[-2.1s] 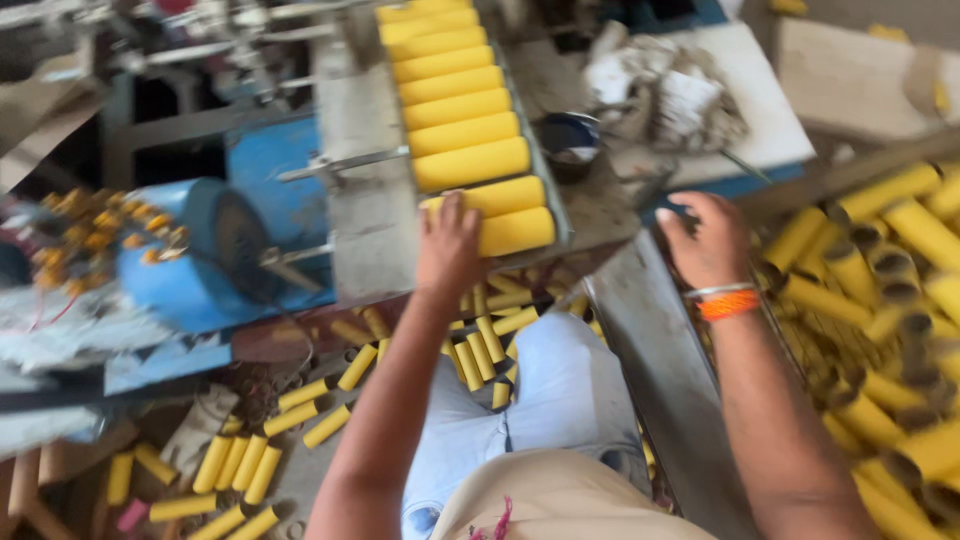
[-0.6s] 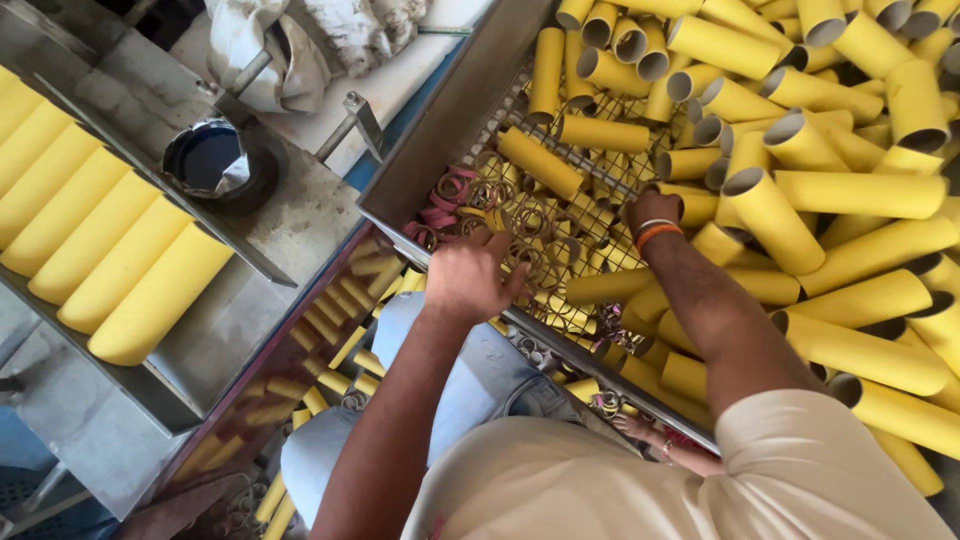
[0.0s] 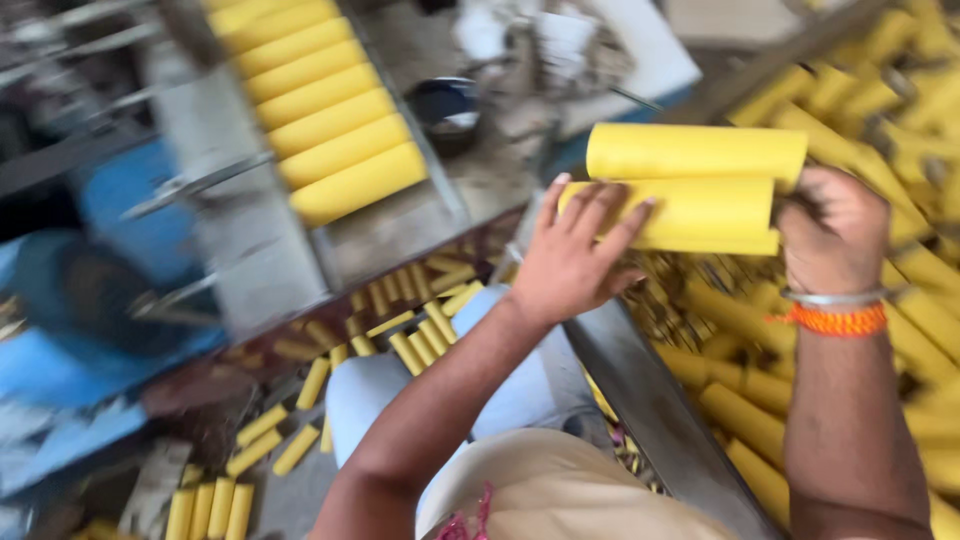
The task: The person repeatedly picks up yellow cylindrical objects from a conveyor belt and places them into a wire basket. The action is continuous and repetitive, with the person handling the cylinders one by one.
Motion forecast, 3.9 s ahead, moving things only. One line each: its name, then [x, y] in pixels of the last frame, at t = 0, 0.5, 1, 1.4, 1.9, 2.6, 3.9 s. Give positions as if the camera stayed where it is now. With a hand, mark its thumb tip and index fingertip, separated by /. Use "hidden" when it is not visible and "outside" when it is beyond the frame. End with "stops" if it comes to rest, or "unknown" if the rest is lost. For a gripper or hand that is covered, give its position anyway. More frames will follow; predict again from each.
pair of yellow cardboard tubes: [693, 177] [586, 174] [548, 176] [548, 143] [442, 201] [393, 203] [341, 145]
yellow cardboard tube: [667, 210] [558, 186] [526, 197] [403, 206] [371, 160] [371, 160] hidden
left hand: [635, 273]/[641, 202] [464, 251]/[449, 198] [499, 243]/[474, 180] [400, 244]/[380, 197] [353, 215]/[328, 189] [429, 254]/[399, 197] [696, 275]/[689, 274]
right hand: [777, 207]/[770, 181] [628, 166]/[635, 149] [583, 163]/[588, 141] [605, 122]/[610, 99] [493, 162]/[492, 131] [672, 211]/[677, 201] [734, 361]/[763, 342]

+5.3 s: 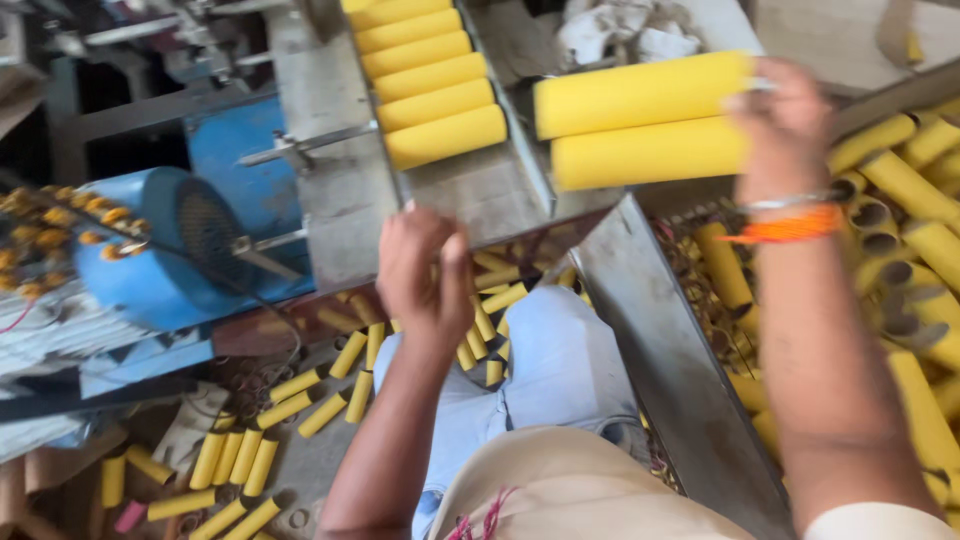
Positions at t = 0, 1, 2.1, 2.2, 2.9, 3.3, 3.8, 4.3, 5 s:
pair of yellow cardboard tubes: [648, 123] [443, 147] [443, 147] [443, 147] [443, 147] [443, 147] [443, 147] hidden hidden
pair of yellow cardboard tubes: hidden hidden [782, 315] [802, 319] [826, 186] [469, 186] [463, 190] [456, 158] [456, 158]
pair of yellow cardboard tubes: hidden hidden hidden hidden hidden hidden hidden [711, 392] [774, 422]
left hand: [469, 234]/[456, 230] [660, 310]/[667, 263] [731, 318]/[704, 299] [724, 315]/[699, 293] [690, 265]/[667, 224] [487, 232]/[477, 176] [502, 231]/[487, 175] [731, 344]/[720, 309] [741, 337]/[740, 311]
right hand: [734, 112]/[752, 82] [748, 371]/[761, 355] [699, 259]/[700, 256] [724, 270]/[732, 267] [939, 187]/[932, 188] [515, 153]/[516, 150] [766, 265]/[772, 260] [720, 386]/[743, 370] [801, 431]/[834, 426]

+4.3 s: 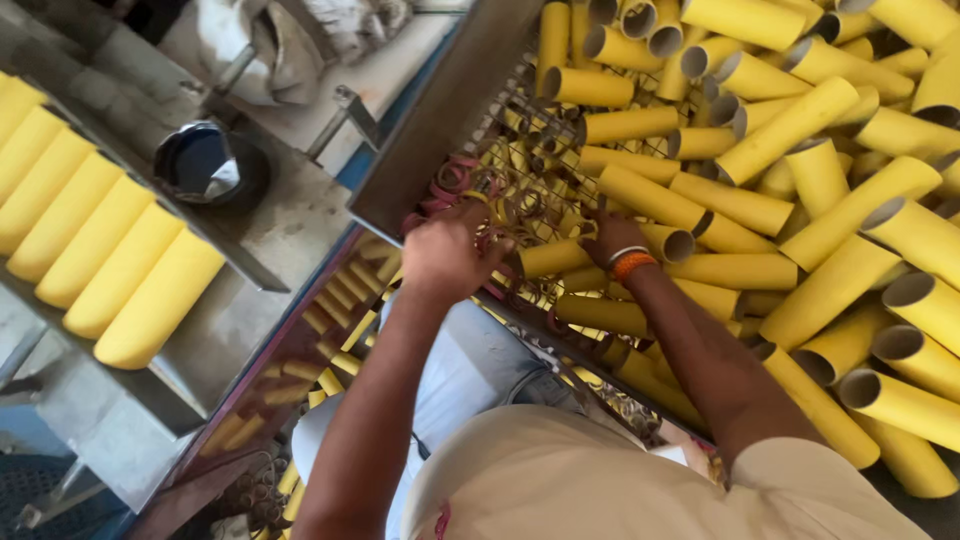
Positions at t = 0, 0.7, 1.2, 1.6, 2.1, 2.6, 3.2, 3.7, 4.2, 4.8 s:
pair of yellow cardboard tubes: [578, 252] [633, 246] [629, 201] [222, 240] [196, 293] [132, 277] stops
pair of yellow cardboard tubes: [682, 201] [682, 201] [682, 201] [682, 201] [682, 201] [682, 201] [703, 206] [641, 192] [529, 174] [177, 308]
left hand: [509, 246]/[482, 218] [512, 235]/[496, 209] [483, 301]/[462, 247] [285, 279]/[200, 254] [246, 323]/[175, 295] [486, 271]/[470, 226] [526, 243]/[508, 223] [512, 247]/[496, 225] [500, 241]/[453, 177] [251, 324]/[170, 288]
right hand: [582, 240]/[594, 211] [660, 235]/[682, 213] [706, 131]/[706, 130] [285, 169]/[263, 135] [329, 204]/[315, 180] [615, 242]/[627, 221] [650, 207]/[674, 173] [577, 180]/[560, 165] [541, 136]/[543, 108] [183, 263]/[176, 240]

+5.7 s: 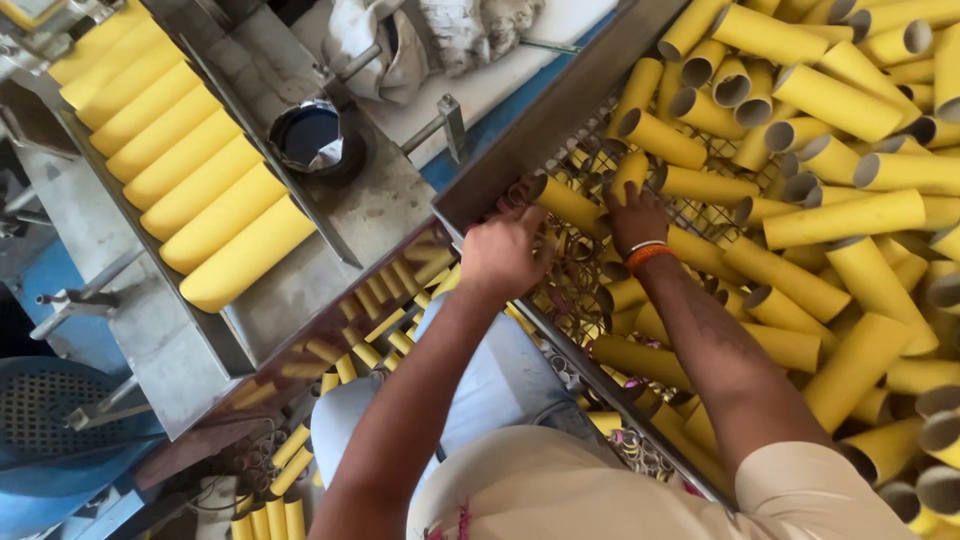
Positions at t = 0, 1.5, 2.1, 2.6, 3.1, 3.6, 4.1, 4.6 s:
pair of yellow cardboard tubes: [597, 195] [296, 244] [271, 245] [267, 242] [230, 220] stops
pair of yellow cardboard tubes: hidden hidden hidden [613, 233] [638, 223] [623, 253] [382, 197] [282, 259]
left hand: [551, 242]/[536, 222] [338, 289]/[269, 236] [285, 282]/[203, 243] [267, 225]/[239, 192] [587, 273]/[573, 234] [570, 272]/[564, 238] [367, 352]/[311, 309] [297, 315]/[242, 273]
right hand: [609, 219]/[609, 193] [354, 197]/[325, 186] [587, 175]/[586, 155] [645, 234]/[647, 220] [631, 255]/[650, 249] [677, 251]/[668, 243] [438, 153]/[424, 129] [311, 225]/[296, 224]

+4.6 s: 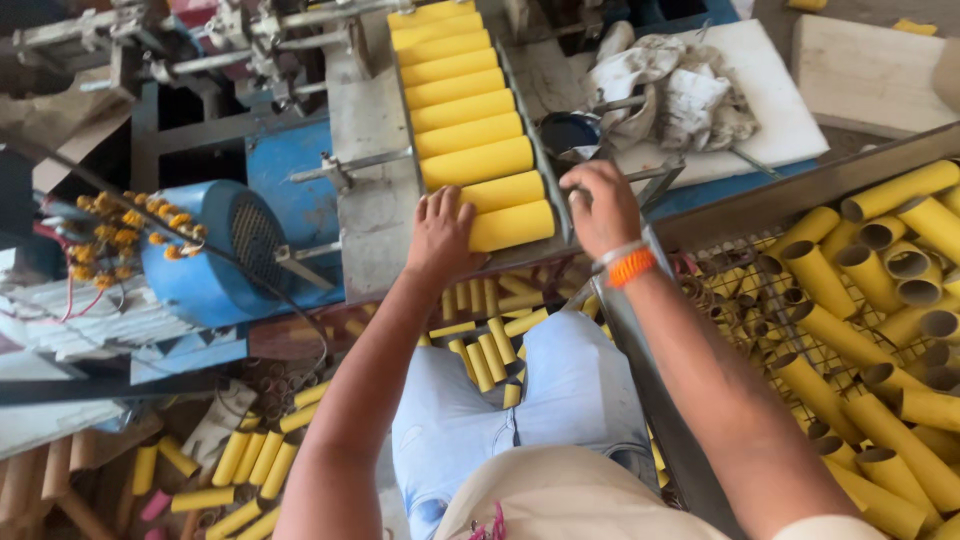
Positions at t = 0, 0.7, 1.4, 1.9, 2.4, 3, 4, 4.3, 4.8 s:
pair of yellow cardboard tubes: [498, 212] [469, 176] [469, 176] [469, 176] [469, 176] [469, 176] hidden hidden hidden
pair of yellow cardboard tubes: hidden hidden hidden [792, 412] [824, 241] [501, 222] [461, 176] stops
pair of yellow cardboard tubes: hidden hidden hidden hidden hidden hidden [769, 403] [779, 396] [867, 414]
left hand: [487, 258]/[473, 204] [635, 297]/[657, 257] [753, 351]/[741, 324] [746, 341]/[749, 320] [657, 278]/[650, 241] [501, 269]/[486, 214] [740, 374]/[740, 334] [736, 372]/[739, 337] [735, 366]/[728, 335]
right hand: [568, 195]/[560, 188] [568, 500]/[548, 495] [763, 418]/[755, 404] [696, 394]/[698, 376] [912, 264]/[931, 251] [553, 195]/[553, 184] [718, 449]/[742, 402] [760, 430]/[770, 416] [924, 459]/[919, 453]

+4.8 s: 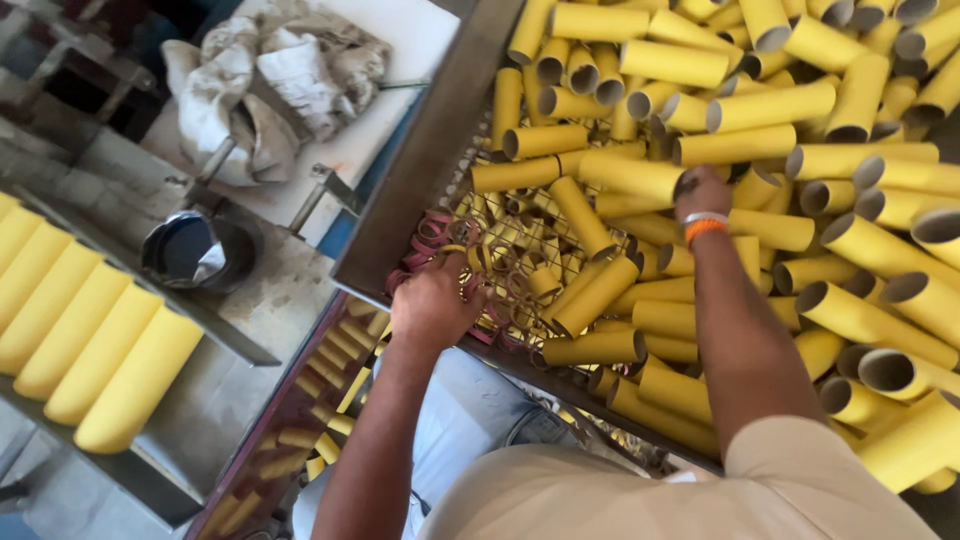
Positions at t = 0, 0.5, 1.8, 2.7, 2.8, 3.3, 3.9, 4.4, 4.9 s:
pair of yellow cardboard tubes: [630, 181] [321, 242] [102, 382] [102, 382] [102, 382] [102, 382] [102, 382] hidden hidden
pair of yellow cardboard tubes: [582, 216] hidden [535, 239] [495, 185] [490, 186] [105, 439] [111, 464] [70, 474] [70, 474]
left hand: [482, 289]/[459, 266] [354, 369]/[242, 317] [454, 294]/[429, 275] [451, 289]/[429, 268] [451, 290]/[421, 256] [258, 400]/[153, 382] [223, 432]/[164, 408] [487, 339]/[472, 302] [492, 326]/[469, 295]
right hand: [687, 176]/[680, 175] [406, 168]/[400, 164] [568, 285]/[551, 241] [540, 182]/[540, 174] [552, 171]/[542, 158] [279, 260]/[264, 252] [378, 241]/[361, 224] [586, 273]/[592, 247] [576, 254]/[572, 235]

